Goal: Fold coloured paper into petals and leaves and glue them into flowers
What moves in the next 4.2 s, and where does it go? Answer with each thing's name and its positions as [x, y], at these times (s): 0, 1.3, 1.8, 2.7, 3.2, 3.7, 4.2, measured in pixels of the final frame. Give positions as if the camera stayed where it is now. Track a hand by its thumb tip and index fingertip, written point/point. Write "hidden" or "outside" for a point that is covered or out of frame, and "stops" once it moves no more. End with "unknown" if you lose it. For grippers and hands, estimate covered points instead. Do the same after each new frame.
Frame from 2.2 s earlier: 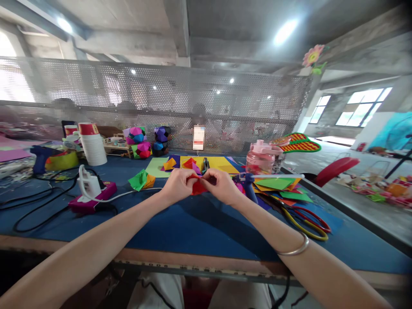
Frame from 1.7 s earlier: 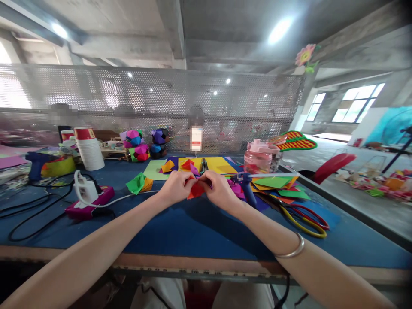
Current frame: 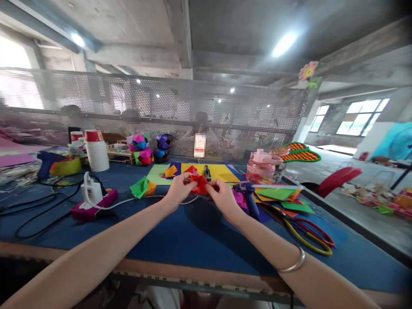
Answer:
red folded paper flower: [200, 185] [200, 195] [200, 196] [199, 197] stops
left hand: [199, 183]/[200, 180] [199, 186]/[201, 189] [200, 188]/[204, 190] [197, 188]/[202, 189] [199, 190]/[202, 194] [195, 190]/[197, 195] [197, 193]/[199, 197]

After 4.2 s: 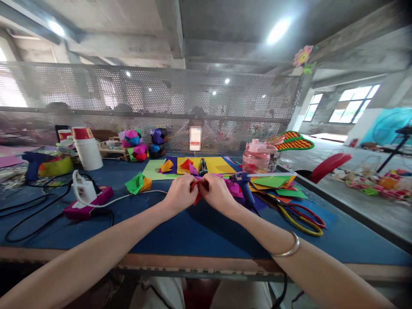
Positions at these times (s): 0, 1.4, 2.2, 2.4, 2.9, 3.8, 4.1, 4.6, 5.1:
red folded paper flower: [197, 192] [201, 192] [192, 181] [191, 179] [197, 187] [196, 187] [197, 186] [196, 183] [195, 179]
left hand: [194, 186]/[196, 190] [196, 195]/[199, 190] [188, 184]/[196, 173] [189, 182]/[196, 173] [196, 180]/[198, 179] [194, 181]/[197, 180] [195, 181]/[197, 181] [196, 178]/[197, 176] [193, 176]/[194, 176]
right hand: [202, 185]/[202, 188] [205, 192]/[193, 188] [198, 176]/[192, 179] [194, 183]/[195, 179] [202, 182]/[200, 182] [198, 176]/[198, 182] [201, 174]/[200, 181] [200, 178]/[200, 183] [212, 181]/[207, 186]

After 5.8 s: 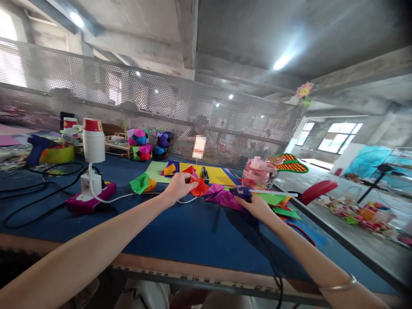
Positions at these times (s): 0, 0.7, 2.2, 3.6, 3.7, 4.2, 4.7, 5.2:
red folded paper flower: [200, 186] [194, 184] [197, 188] [196, 186] [196, 186] [200, 189] [200, 193] [201, 197]
dark blue hot glue gun: [244, 193] [221, 190] [223, 196] [243, 189] [243, 190] [246, 192] stops
left hand: [198, 184]/[198, 186] [194, 181]/[194, 183] [195, 184]/[195, 187] [194, 184]/[194, 186] [194, 184]/[194, 186] [199, 186]/[199, 189] [200, 188]/[201, 189] [200, 190]/[205, 192]
right hand: [236, 198]/[244, 206] [214, 194]/[213, 191] [217, 199]/[215, 190] [235, 191]/[236, 194] [234, 193]/[236, 196] [234, 203]/[239, 213] [206, 183]/[204, 187] [208, 193]/[208, 193]

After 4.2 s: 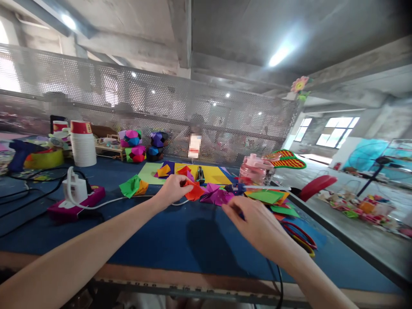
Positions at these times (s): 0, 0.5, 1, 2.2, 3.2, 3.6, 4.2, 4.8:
red folded paper flower: [194, 190] [193, 194] [194, 198] [194, 199] [196, 198] [195, 200] [195, 200] [195, 204]
left hand: [192, 187]/[192, 190] [193, 189]/[195, 190] [193, 191]/[199, 193] [190, 194]/[197, 194] [194, 193]/[197, 193] [194, 193]/[197, 194] [195, 193]/[198, 193] [196, 195]/[198, 198]
right hand: [228, 204]/[234, 214] [199, 183]/[198, 188] [200, 194]/[201, 194] [200, 193]/[200, 198] [203, 194]/[199, 195] [203, 195]/[199, 195] [201, 193]/[200, 195] [204, 197]/[204, 200]

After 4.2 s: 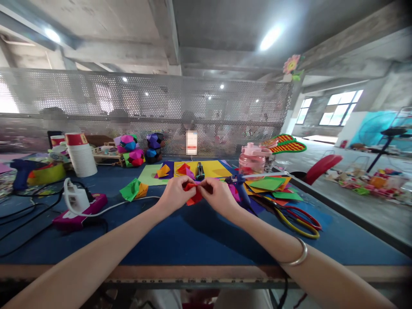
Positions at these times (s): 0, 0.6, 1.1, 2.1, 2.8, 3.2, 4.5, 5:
red folded paper flower: [194, 196] [194, 199] [196, 196] [196, 192] [199, 195] [194, 186] [192, 186] [193, 189]
dark blue hot glue gun: [239, 183] [239, 183] [239, 183] [239, 183] [239, 183] [239, 183] [219, 189] [217, 191]
left hand: [193, 189]/[196, 188] [194, 190]/[196, 193] [190, 190]/[195, 190] [193, 192]/[198, 186] [196, 189]/[198, 193] [191, 183]/[192, 185] [188, 183]/[189, 187] [188, 185]/[188, 191]
right hand: [199, 188]/[198, 190] [202, 191]/[203, 194] [200, 188]/[198, 190] [204, 189]/[198, 188] [202, 182]/[200, 187] [227, 190]/[228, 195] [217, 196]/[215, 188] [216, 198]/[213, 187]

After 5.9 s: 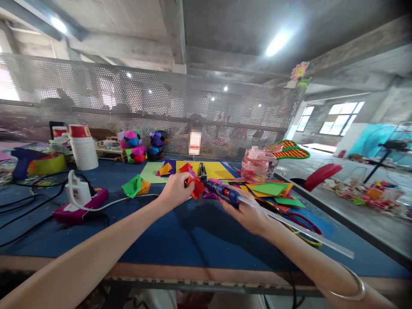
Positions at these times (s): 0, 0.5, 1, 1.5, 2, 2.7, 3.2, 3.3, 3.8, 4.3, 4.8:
red folded paper flower: [197, 188] [196, 185] [197, 187] [198, 192] [198, 198] stops
dark blue hot glue gun: [228, 194] [247, 187] [246, 190] stops
left hand: [192, 183]/[191, 189] [191, 182]/[190, 187] [191, 182]/[190, 188] [197, 187]/[199, 190] [198, 192]/[201, 195] [195, 194]/[199, 197] [194, 196]/[195, 200] [194, 196]/[195, 200] [194, 193]/[197, 194] stops
right hand: [222, 200]/[218, 188] [237, 189]/[240, 198] [252, 205]/[262, 215] [201, 181]/[204, 187] [205, 189]/[205, 193] [202, 192]/[207, 200] [203, 193]/[204, 197] [203, 193]/[204, 197] [204, 189]/[203, 195] [204, 193]/[204, 196] [205, 194]/[203, 195]

